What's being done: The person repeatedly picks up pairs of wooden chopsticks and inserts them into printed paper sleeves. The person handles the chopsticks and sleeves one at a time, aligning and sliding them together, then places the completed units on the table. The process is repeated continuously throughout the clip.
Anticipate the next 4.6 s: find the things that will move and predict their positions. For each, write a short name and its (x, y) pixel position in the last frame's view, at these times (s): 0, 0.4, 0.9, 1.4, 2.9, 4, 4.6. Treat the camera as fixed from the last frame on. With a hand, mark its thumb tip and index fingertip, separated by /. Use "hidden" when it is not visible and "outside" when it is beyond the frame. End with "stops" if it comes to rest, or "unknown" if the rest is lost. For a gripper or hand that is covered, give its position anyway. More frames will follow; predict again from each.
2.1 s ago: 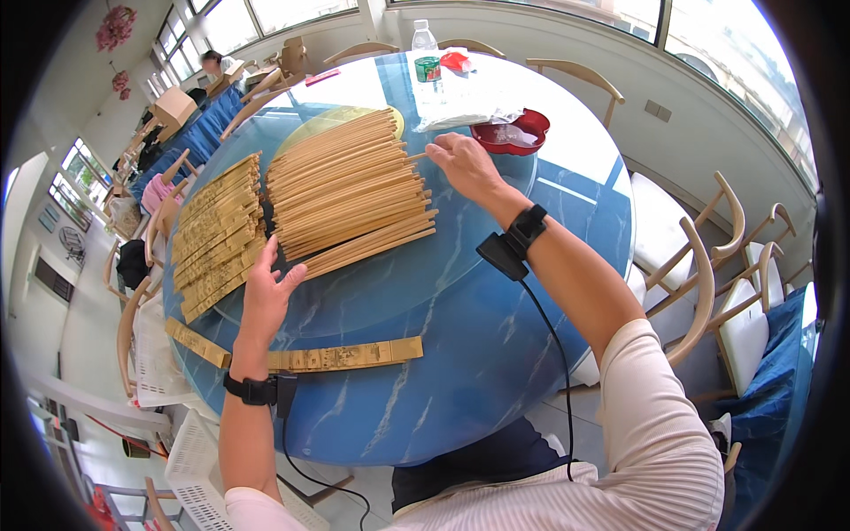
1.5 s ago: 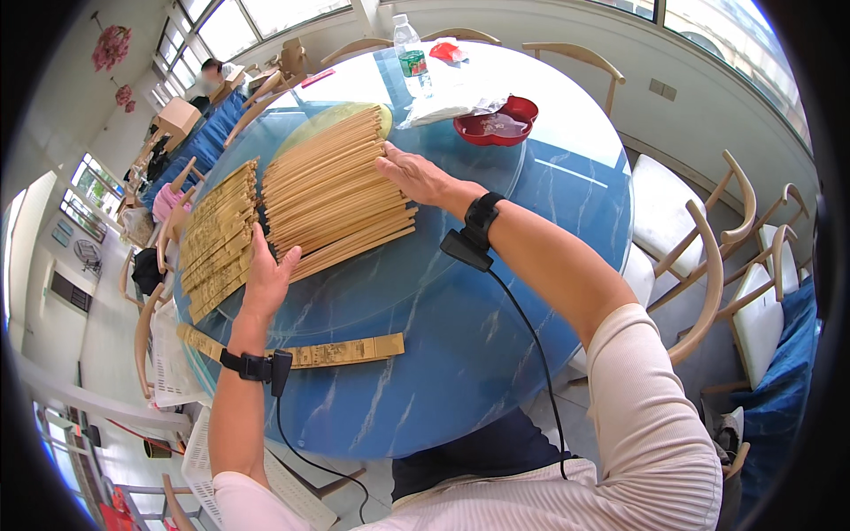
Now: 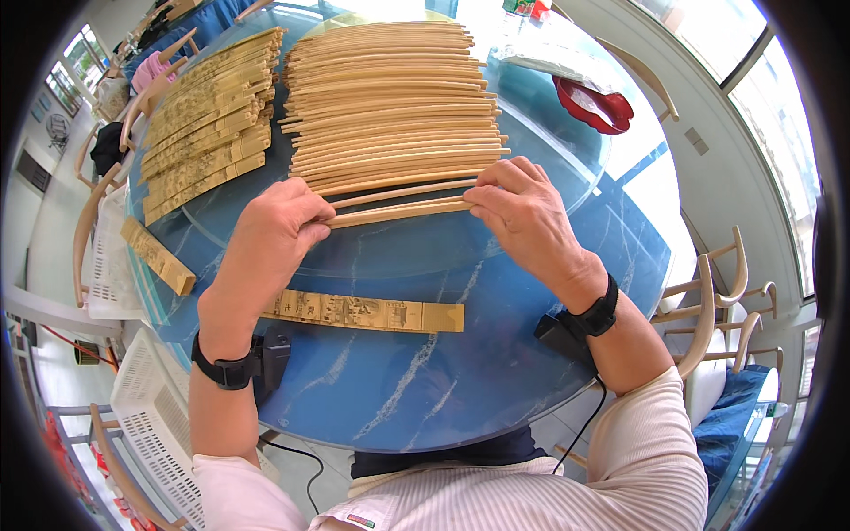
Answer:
pair of wooden chopsticks: (396, 211) (383, 218) (386, 208) (390, 197) (527, 215) (512, 200) (480, 239)
printed paper sleeve: (356, 312) (356, 312) (356, 312) (356, 312) (357, 304) (367, 227) (342, 246)
left hand: (326, 234)/(327, 214) (305, 240)/(294, 233) (317, 213)/(308, 202) (297, 198)/(301, 189) (406, 336)/(419, 298) (430, 254)/(437, 244) (408, 277)/(407, 271)
right hand: (478, 206)/(474, 197) (482, 213)/(482, 212) (477, 198)/(486, 196) (476, 204)/(474, 185) (505, 176)/(482, 207) (462, 232)/(481, 220) (445, 248)/(462, 260)

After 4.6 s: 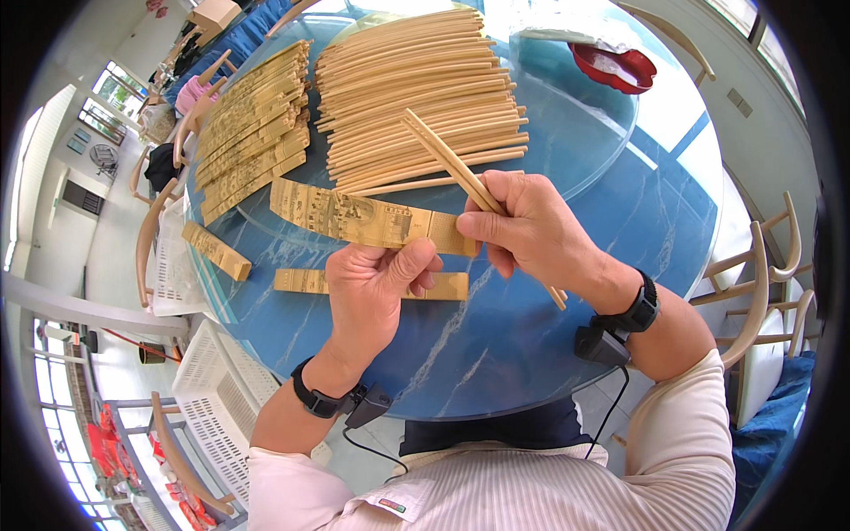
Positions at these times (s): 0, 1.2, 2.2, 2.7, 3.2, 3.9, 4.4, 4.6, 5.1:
pair of wooden chopsticks: (485, 202) (492, 196) (491, 163) (476, 211) (473, 206) (463, 213) (446, 219) (446, 217) (442, 228)
printed paper sleeve: (368, 222) (402, 204) (348, 151) (295, 190) (303, 191) (323, 196) (298, 178) (311, 178) (328, 179)
left hand: (424, 243)/(428, 240) (375, 280)/(399, 304) (358, 163)/(370, 154) (305, 202)/(308, 165) (316, 204)/(319, 168) (365, 208)/(361, 181) (328, 198)/(333, 174) (362, 201)/(368, 187) (449, 230)/(446, 214)
right hand: (462, 216)/(481, 227) (464, 213)/(485, 223) (490, 179)/(493, 183) (488, 221)/(498, 203) (485, 215)/(498, 200) (472, 223)/(475, 210) (473, 226)/(473, 240) (472, 222)/(469, 234) (469, 220)/(466, 199)

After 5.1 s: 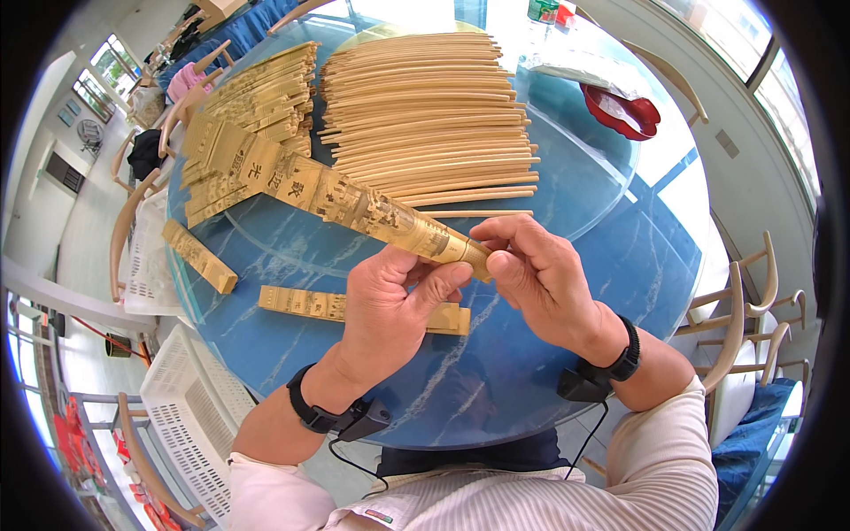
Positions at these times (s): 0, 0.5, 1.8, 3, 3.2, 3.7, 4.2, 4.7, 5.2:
pair of wooden chopsticks: (454, 263) (448, 273) (428, 297) hidden hidden hidden hidden hidden hidden
printed paper sleeve: (343, 202) (301, 219) (323, 245) (354, 159) (316, 160) (250, 101) hidden hidden hidden
left hand: (466, 269)/(461, 250) (318, 200)/(362, 209) (247, 189)/(291, 223) (444, 228)/(437, 212) (409, 209)/(400, 187) (294, 94)/(299, 96) (305, 178)/(305, 178) (342, 224)/(341, 213) (333, 241)/(325, 237)
right hand: (484, 259)/(481, 237) (472, 286)/(459, 261) (458, 310)/(451, 293) (481, 260)/(484, 270) (678, 172)/(631, 179) (614, 133)/(566, 157) (584, 145)/(545, 176) (572, 144)/(539, 173) (551, 160)/(538, 181)

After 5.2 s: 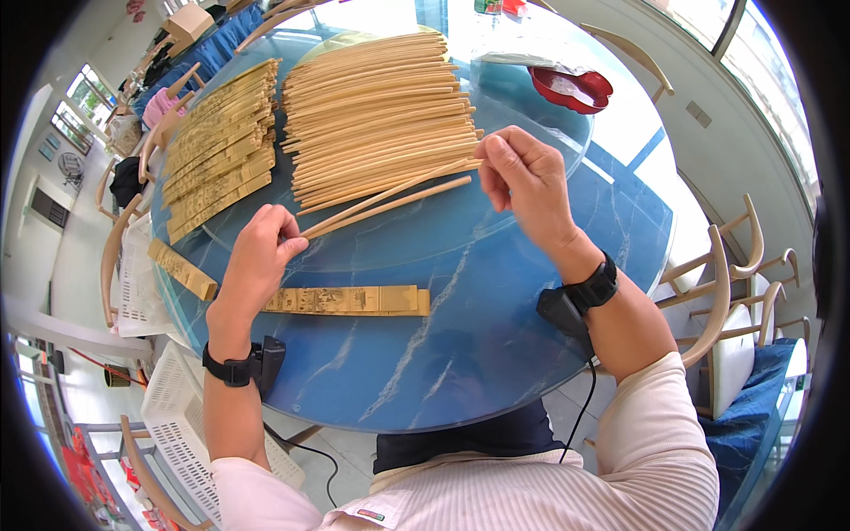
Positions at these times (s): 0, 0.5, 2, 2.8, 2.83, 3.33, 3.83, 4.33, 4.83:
pair of wooden chopsticks: (388, 202) (390, 184) (550, 209) (498, 216) (499, 214) (478, 198) (461, 236) (456, 235) (447, 243)
printed paper sleeve: (343, 300) (343, 300) (340, 303) (387, 225) (387, 223) (322, 188) (308, 231) (304, 239) (322, 240)
left hand: (300, 242)/(292, 238) (287, 246)/(280, 241) (366, 323)/(366, 282) (426, 316)/(412, 275) (429, 298)/(420, 269) (344, 207)/(344, 182) (344, 250)/(339, 211) (349, 258)/(335, 214) (377, 260)/(361, 223)
right hand: (488, 140)/(480, 162) (459, 167)/(471, 144) (575, 94)/(546, 109) (446, 208)/(459, 204) (449, 206)/(462, 202) (472, 209)/(469, 207) (454, 245)/(472, 228) (451, 247)/(464, 225) (441, 251)/(445, 229)

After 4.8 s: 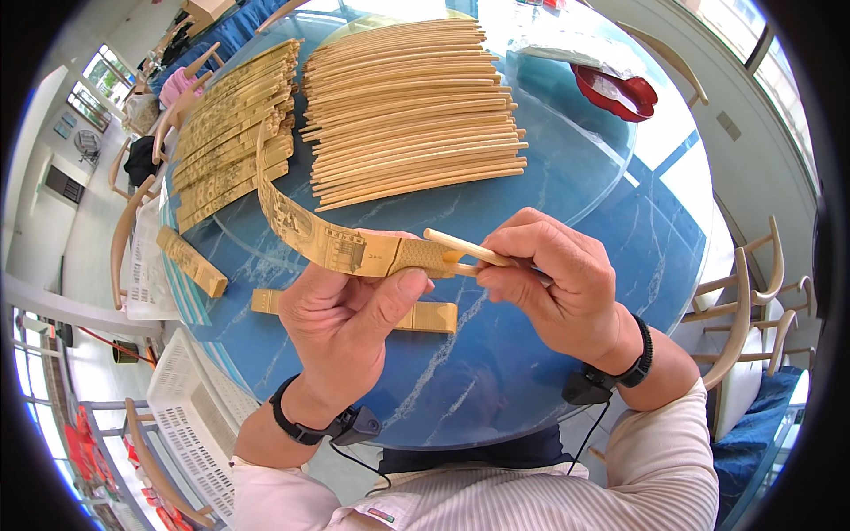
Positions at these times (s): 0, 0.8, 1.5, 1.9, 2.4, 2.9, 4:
pair of wooden chopsticks: (489, 262) (471, 266) (456, 264) (449, 263) (413, 280) (395, 269) (435, 306)
printed paper sleeve: (345, 250) (341, 237) (317, 250) (240, 239) (228, 242) (239, 225) (313, 237)
left hand: (410, 282)/(393, 235) (424, 284)/(417, 244) (419, 261)/(435, 230) (291, 217)/(305, 192) (197, 204)/(238, 217) (202, 188)/(228, 203) (288, 190)/(336, 222)
right hand: (482, 273)/(488, 247) (485, 270)/(478, 273) (477, 286)/(467, 234) (467, 290)/(463, 246) (441, 308)/(447, 301) (455, 296)/(438, 264) (439, 310)/(443, 301)

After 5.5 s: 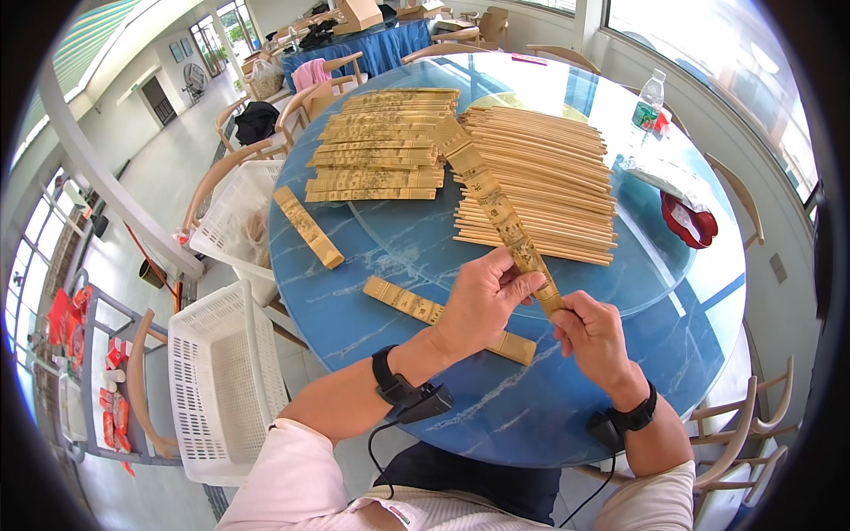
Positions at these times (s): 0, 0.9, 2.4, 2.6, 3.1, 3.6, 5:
pair of wooden chopsticks: (534, 254) (534, 254) (534, 254) (543, 249) (544, 250) (548, 257) (591, 318)
left hand: (540, 277)/(539, 273) (380, 128)/(385, 138) (475, 247)/(482, 236) (472, 250)/(479, 240) (472, 254)/(478, 242) (475, 258)/(481, 248) (529, 284)/(537, 271)
right hand: (558, 312)/(556, 316) (557, 309)/(566, 308) (545, 314)/(557, 314) (543, 317)/(552, 315) (543, 319)/(553, 319) (542, 319)/(550, 318) (554, 317)/(570, 309)

